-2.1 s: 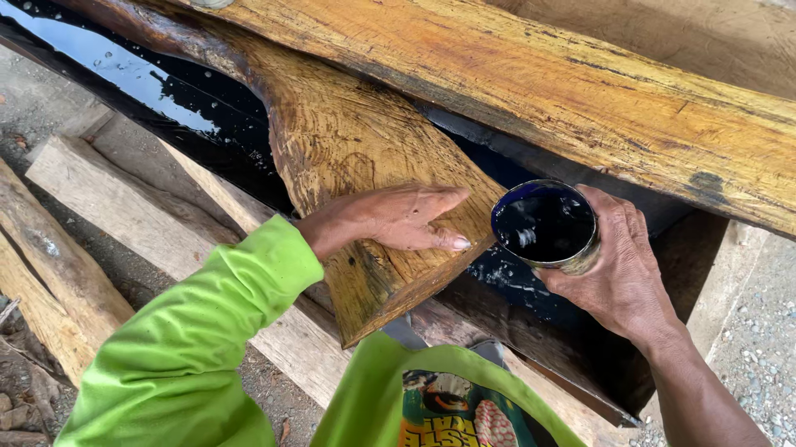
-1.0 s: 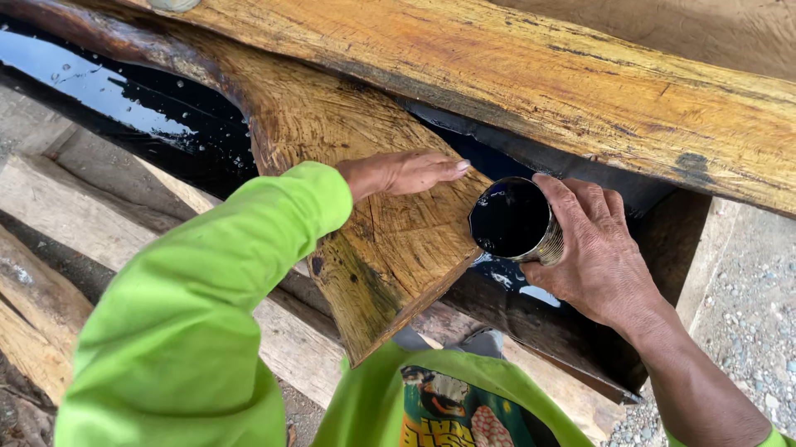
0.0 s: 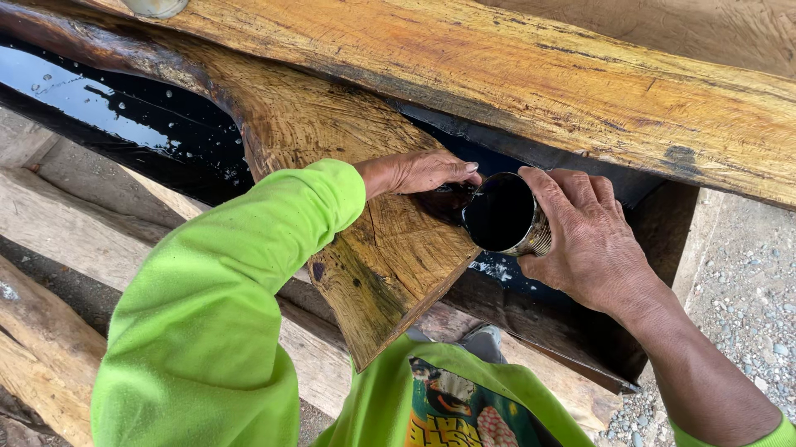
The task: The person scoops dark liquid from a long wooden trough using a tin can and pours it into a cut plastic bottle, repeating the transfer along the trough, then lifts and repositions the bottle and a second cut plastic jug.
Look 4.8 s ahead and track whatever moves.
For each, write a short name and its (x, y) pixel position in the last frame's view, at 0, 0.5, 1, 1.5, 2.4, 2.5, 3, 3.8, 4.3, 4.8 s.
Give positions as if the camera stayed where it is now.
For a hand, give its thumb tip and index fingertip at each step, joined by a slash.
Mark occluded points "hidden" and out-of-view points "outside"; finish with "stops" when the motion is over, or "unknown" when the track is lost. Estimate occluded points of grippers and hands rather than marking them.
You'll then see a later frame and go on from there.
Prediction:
ribbed tin can: (507, 215) (499, 213) (495, 211) (498, 216) (480, 213) (476, 212) (462, 203) (454, 194) (452, 187) (453, 181)
left hand: (474, 166)/(477, 182) (472, 169)/(474, 183) (466, 171)/(471, 175) (466, 160)/(469, 166) (450, 153)/(455, 158) (447, 145)/(454, 149) (441, 142)/(448, 145) (443, 144)/(449, 151) (443, 147)/(447, 149) (437, 149)/(442, 151)
right hand: (529, 268)/(527, 171) (524, 266)/(513, 164) (517, 264)/(505, 160) (521, 270)/(508, 163) (493, 267)/(492, 165) (489, 269)/(486, 163) (475, 254)/(472, 155) (460, 246)/(465, 151) (451, 237)/(454, 144) (453, 236)/(459, 140)

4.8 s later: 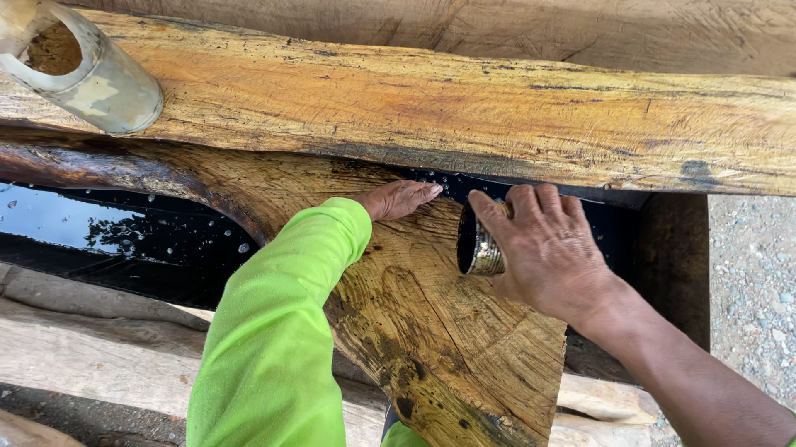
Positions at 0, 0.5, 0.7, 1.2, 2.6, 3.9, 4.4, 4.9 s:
ribbed tin can: (483, 238) (707, 261) (603, 294) (542, 299) (559, 308) (606, 261) (614, 250) (598, 257)
curved wooden slab with a flared end: (311, 189) (311, 189) (311, 189) (311, 189) (311, 189) (412, 240) (408, 217) (407, 223)
left hand: (438, 190)/(439, 187) (419, 184)/(415, 179) (386, 206)/(380, 186) (353, 312)/(351, 286) (373, 287)/(387, 253) (427, 172)/(401, 204) (426, 157)/(407, 164) (422, 162)/(406, 188)
right hand: (497, 295)/(479, 196) (661, 294)/(757, 245) (591, 306)/(634, 264) (528, 301)/(524, 274) (557, 344)/(586, 276) (612, 297)/(617, 207) (611, 286)/(615, 187) (602, 293)/(598, 193)

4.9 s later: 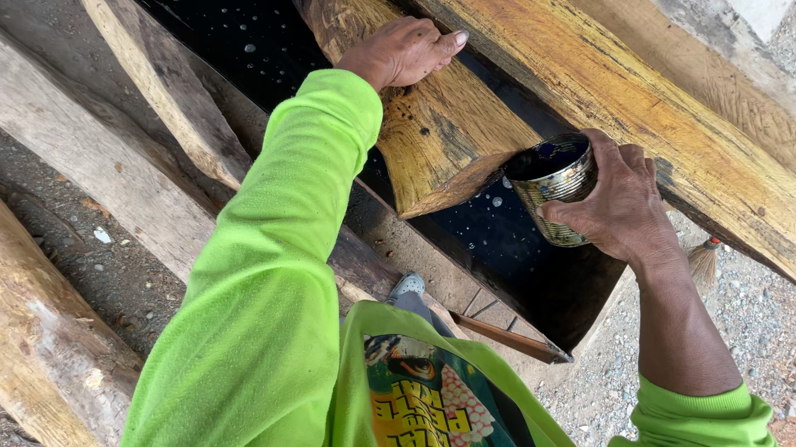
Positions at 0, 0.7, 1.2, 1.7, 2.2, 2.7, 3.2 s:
right hand: (543, 217)/(584, 137) (550, 221)/(597, 123) (550, 218)/(596, 128) (546, 218)/(597, 119) (545, 224)/(594, 120) (548, 220)/(597, 112) (543, 222)/(600, 110)

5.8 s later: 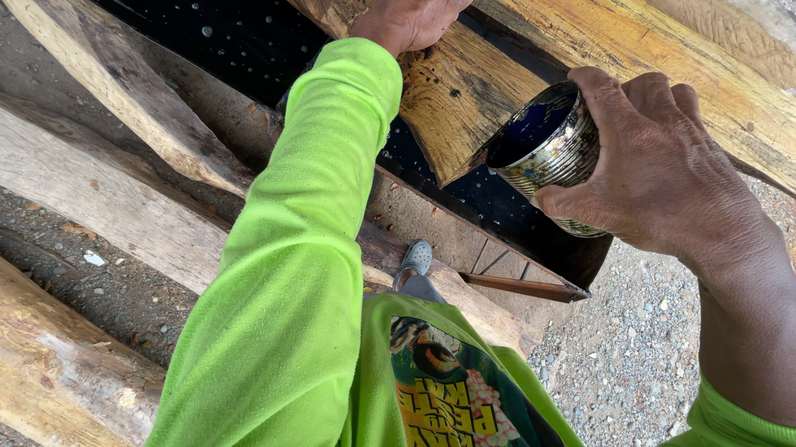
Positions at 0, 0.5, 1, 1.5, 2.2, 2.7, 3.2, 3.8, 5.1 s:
ribbed tin can: (553, 155) (545, 170) (580, 148) (573, 127) (584, 111) (589, 80) (482, 85) (281, 210) (264, 114)
curved wooden slab with a flared end: hidden hidden (429, 68) (410, 62) (377, 13) stops
right hand: (547, 210)/(592, 80) (533, 218)/(577, 93) (565, 197)/(625, 68) (567, 175)/(610, 50) (570, 146)/(598, 37) (582, 132)/outside (433, 134)/(552, 66) (278, 288)/(344, 165) (458, 166)/(498, 120)

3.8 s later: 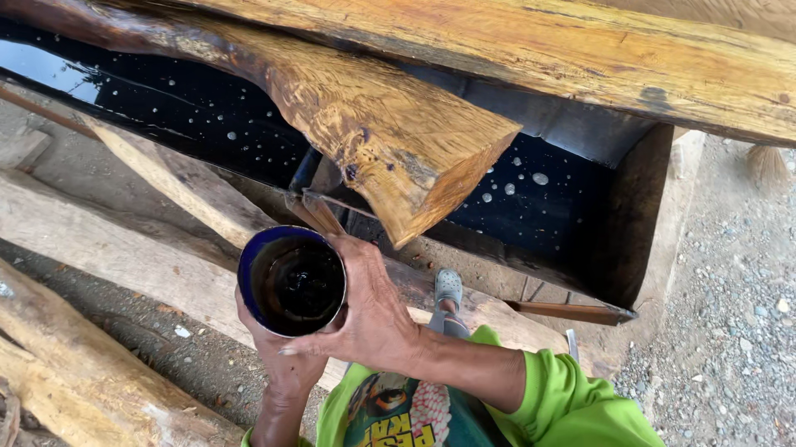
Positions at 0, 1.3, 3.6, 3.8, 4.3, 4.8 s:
ribbed tin can: (294, 282) (270, 203) (269, 154) (259, 143) (293, 131) (356, 164)
curved wooden slab with a flared end: (330, 99) (330, 99) (347, 104) (326, 99) (322, 98) (348, 90)
left hand: (343, 310)/(246, 272) (300, 228)/(220, 198) (273, 169)/(266, 166) (255, 162)/(250, 155) (274, 148)/(269, 135) (338, 171)/(331, 150)
right hand: (294, 354)/(337, 234) (443, 213)/(468, 166) (500, 274)/(559, 248) (454, 243)/(550, 219) (409, 221)/(493, 167) (409, 206)/(465, 148)

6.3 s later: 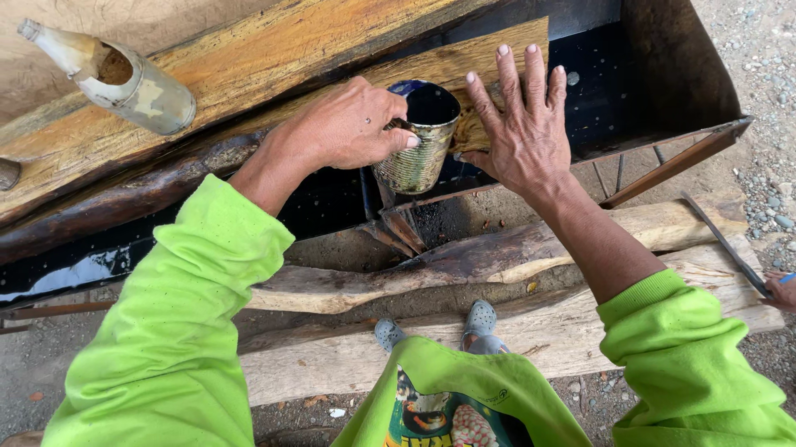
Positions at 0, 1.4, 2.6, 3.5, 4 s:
ribbed tin can: (417, 137) (367, 151) (397, 151) (357, 103) (405, 95)
curved wooden slab with a flared end: (379, 77) (382, 93) (383, 87) (400, 96) (396, 99)
left hand: (409, 142)/(384, 134) (371, 158)/(347, 151) (398, 155)/(376, 148) (359, 104)/(346, 100) (402, 89)/(380, 89)
right hand: (460, 163)/(472, 77) (469, 163)/(465, 95) (468, 162)/(466, 92) (479, 162)/(478, 89) (477, 159)/(496, 71)

